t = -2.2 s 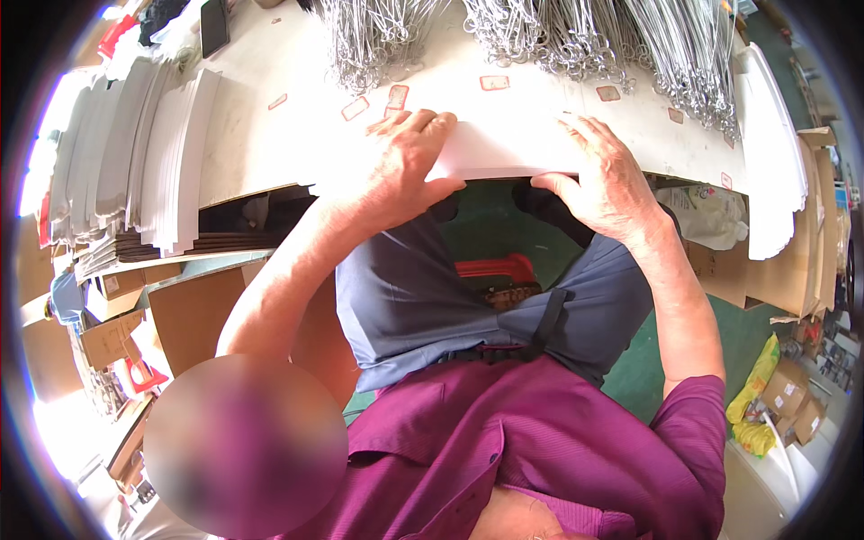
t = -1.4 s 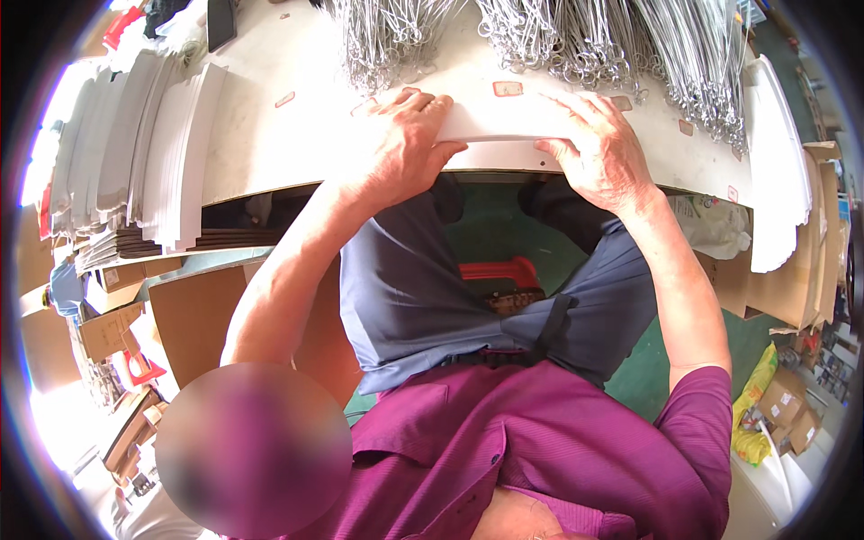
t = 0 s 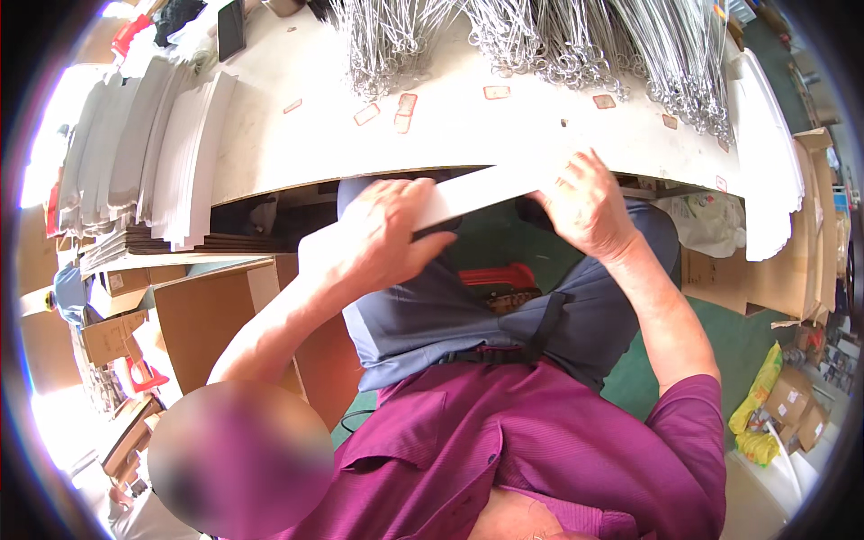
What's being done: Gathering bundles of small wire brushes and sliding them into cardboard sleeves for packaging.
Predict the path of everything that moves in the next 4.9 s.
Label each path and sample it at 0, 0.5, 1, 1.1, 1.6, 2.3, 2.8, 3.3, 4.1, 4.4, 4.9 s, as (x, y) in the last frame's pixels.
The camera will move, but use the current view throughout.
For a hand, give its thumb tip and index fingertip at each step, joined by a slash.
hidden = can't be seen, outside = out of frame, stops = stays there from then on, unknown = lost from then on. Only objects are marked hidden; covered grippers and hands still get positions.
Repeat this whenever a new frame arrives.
long white cardboard sleeve: (443, 202) (433, 239) (426, 264) (424, 266) (423, 286) (451, 256) (405, 268) (414, 263) (412, 256) (286, 183) (275, 163)
left hand: (438, 237)/(427, 190) (471, 245)/(450, 201) (488, 247)/(476, 185) (486, 248)/(476, 189) (487, 252)/(475, 217) (482, 255)/(467, 186) (472, 255)/(461, 211) (472, 247)/(455, 204) (455, 254)/(431, 199) (323, 142)/(287, 126) (407, 54)/(394, 48)
right hand: (538, 190)/(536, 172) (510, 212)/(521, 182) (488, 226)/(486, 228) (487, 228)/(486, 231) (490, 228)/(489, 201) (476, 225)/(477, 220) (491, 206)/(493, 221) (476, 227)/(481, 200) (486, 190)/(481, 173) (508, 131)/(510, 122) (512, 130)/(512, 127)

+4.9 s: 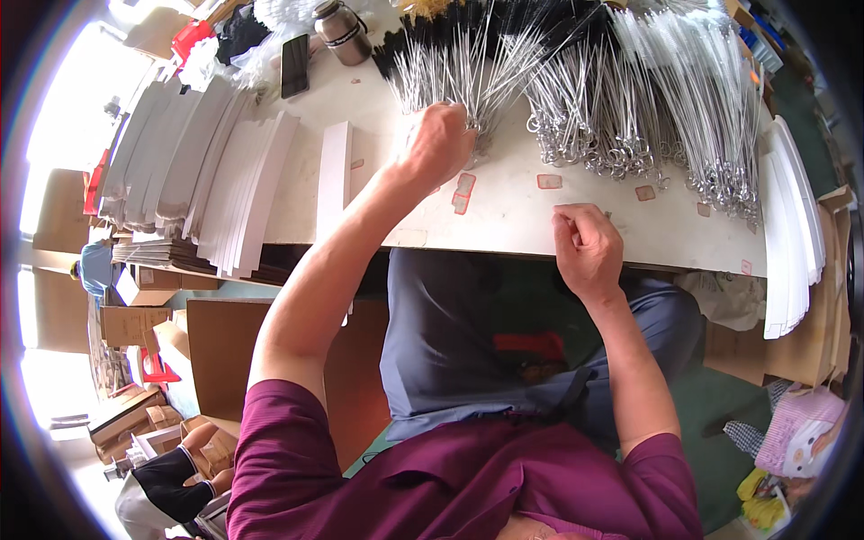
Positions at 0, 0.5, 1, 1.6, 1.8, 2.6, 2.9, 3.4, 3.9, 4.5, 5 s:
bundle of black-bristled wire brushes: hidden (444, 91) (434, 84) (411, 85) (416, 80) (444, 53) (517, 76) (637, 163) (630, 208) (662, 211) (657, 224)
left hand: (470, 128)/(458, 120) (469, 126)/(466, 126) (457, 117)/(453, 116) (449, 97)/(443, 88) (425, 21)/(423, 18) (208, 38)/(272, 13) (239, 144)/(264, 150) (511, 214)/(510, 218) (539, 230)/(543, 218) (546, 262)/(569, 245) (553, 253)/(566, 273)
right hand: (561, 217)/(561, 213) (562, 217)/(563, 212) (561, 219)/(561, 213) (540, 207)/(541, 195) (413, 208)/(407, 166) (423, 177)/(419, 115) (577, 75)/(487, 40) (656, 139)/(614, 116) (657, 190)/(624, 178) (667, 199)/(647, 190) (670, 206)/(651, 198)

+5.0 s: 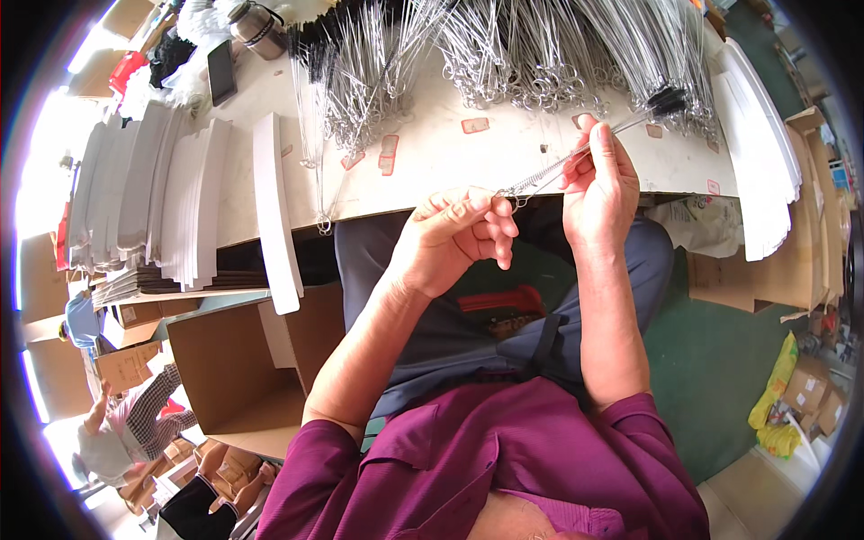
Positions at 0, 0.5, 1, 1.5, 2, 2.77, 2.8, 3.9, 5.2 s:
bundle of black-bristled wire brushes: (591, 146) (610, 139) (653, 131) (686, 134) (683, 130) (655, 109) (652, 104) (559, 40) (471, 208)
bundle of white-bristled wire brushes: hidden hidden hidden hidden hidden outside outside (386, 28) hidden
left hand: (479, 195)/(498, 213) (514, 205)/(514, 231) (556, 230)/(558, 237) (598, 105)/(595, 104) (594, 109)/(590, 107) (588, 37)/(591, 40) (588, 34)/(592, 38) unknown
right hand: (605, 127)/(584, 122) (617, 134)/(586, 128) (664, 128)/(638, 114) (685, 131)/(667, 129) (679, 132)/(661, 128) (656, 116)/(634, 118) (650, 110)/(628, 112) (558, 30)/(537, 41) (489, 230)/(472, 238)

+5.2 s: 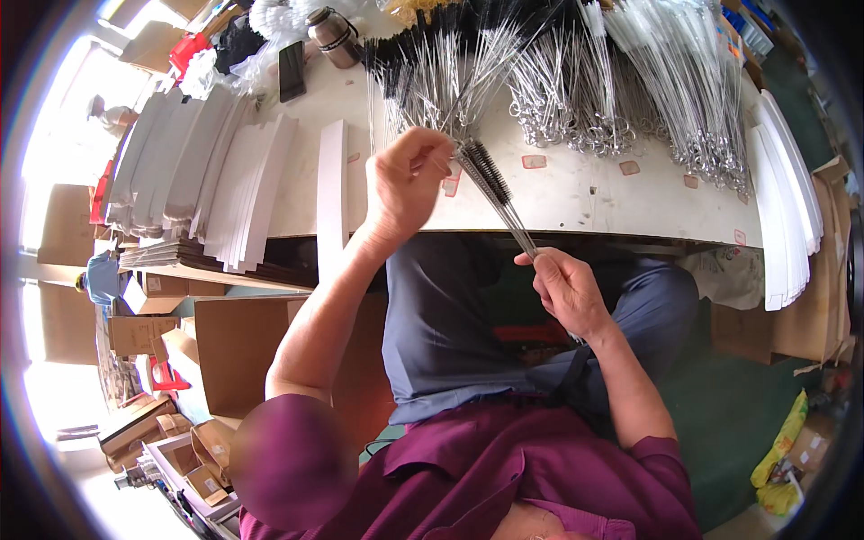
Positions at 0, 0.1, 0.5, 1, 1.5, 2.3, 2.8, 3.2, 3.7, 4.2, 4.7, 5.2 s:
long white cardboard sleeve: (332, 209) (332, 209) (334, 207) (304, 182) (312, 186) (383, 200) (428, 258) (430, 296) (445, 312) stops
bundle of black-bristled wire brushes: (522, 238) (524, 242) (534, 249) (516, 257) (470, 302) (500, 269) (517, 278) (530, 286) (530, 282) (521, 268) (519, 275) (524, 280)
left hand: (449, 149)/(448, 147) (456, 180)/(467, 167) (364, 208)/(334, 190) (326, 230)/(332, 224) (339, 182)/(357, 168) (430, 210)/(456, 205) (466, 340)/(470, 308) (497, 311)/(505, 270) (502, 308)/(496, 270) (501, 299)/(489, 259) (501, 306)/(492, 268) (502, 310)/(494, 271)
right hand: (537, 259)/(519, 265) (533, 264)/(517, 269) (544, 269)/(536, 277) (529, 276)/(522, 286) (506, 322)/(506, 339) (504, 277)/(499, 266) (498, 316)/(512, 293) (509, 314)/(516, 284) (543, 240)/(533, 239) (533, 266)/(531, 261) (521, 278)/(519, 257) (529, 274)/(529, 269)

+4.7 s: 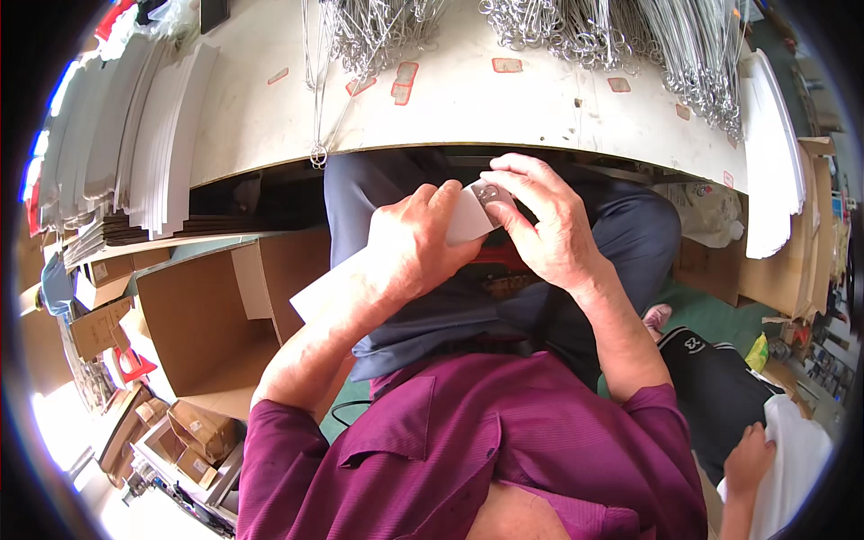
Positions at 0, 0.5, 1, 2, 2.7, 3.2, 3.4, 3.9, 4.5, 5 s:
long white cardboard sleeve: (398, 248) (402, 251) (401, 252) (400, 256) (411, 254) (402, 263) stops
bundle of black-bristled wire brushes: (490, 197) (497, 202) (495, 202) (486, 209) (473, 200) (483, 212) (484, 214) (492, 219) (494, 219) (498, 217)
left hand: (468, 234)/(457, 189) (470, 238)/(460, 193) (473, 237)/(462, 190) (472, 245)/(461, 190) (470, 245)/(467, 181) (483, 255)/(468, 184) (481, 253)/(465, 184) (476, 256)/(471, 199) stops
right hand: (494, 201)/(493, 176) (503, 196)/(503, 191) (498, 201)/(503, 197) (496, 210)/(487, 199) (507, 215)/(498, 205) (496, 223)/(493, 205) (494, 211)/(491, 196) (502, 202)/(500, 194) (498, 198)/(496, 198) (532, 184)/(526, 188)

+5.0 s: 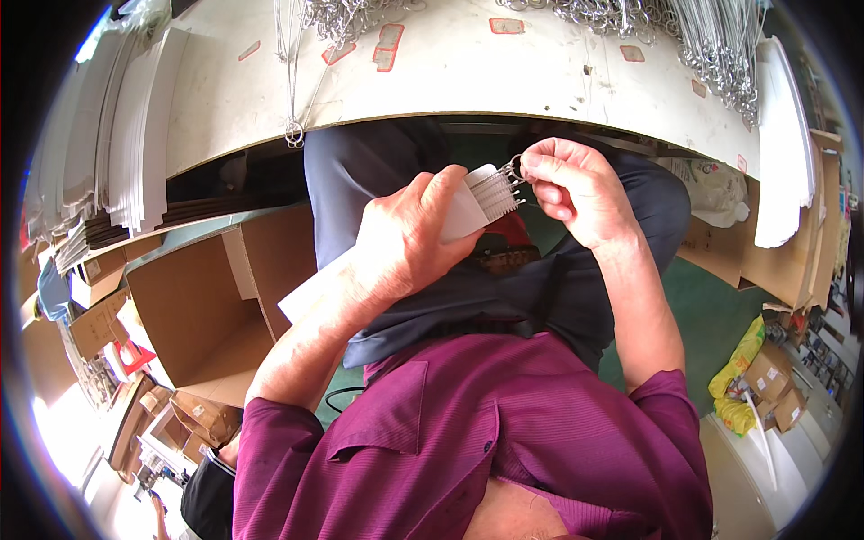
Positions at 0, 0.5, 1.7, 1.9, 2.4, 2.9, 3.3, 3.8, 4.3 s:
left hand: (471, 230)/(461, 172) (472, 232)/(466, 175) (466, 226)/(459, 162) (468, 223)/(459, 161) (472, 224)/(451, 162) (465, 231)/(451, 185) (466, 233)/(451, 182) (459, 227)/(444, 175) (464, 224)/(447, 173)
right hand: (533, 157)/(526, 161) (508, 184)/(520, 179) (509, 198)/(497, 183) (495, 201)/(485, 190) (481, 199)/(475, 187) (480, 183)/(481, 191) (482, 185)/(481, 199) (456, 218)/(464, 171) (465, 214)/(471, 167)

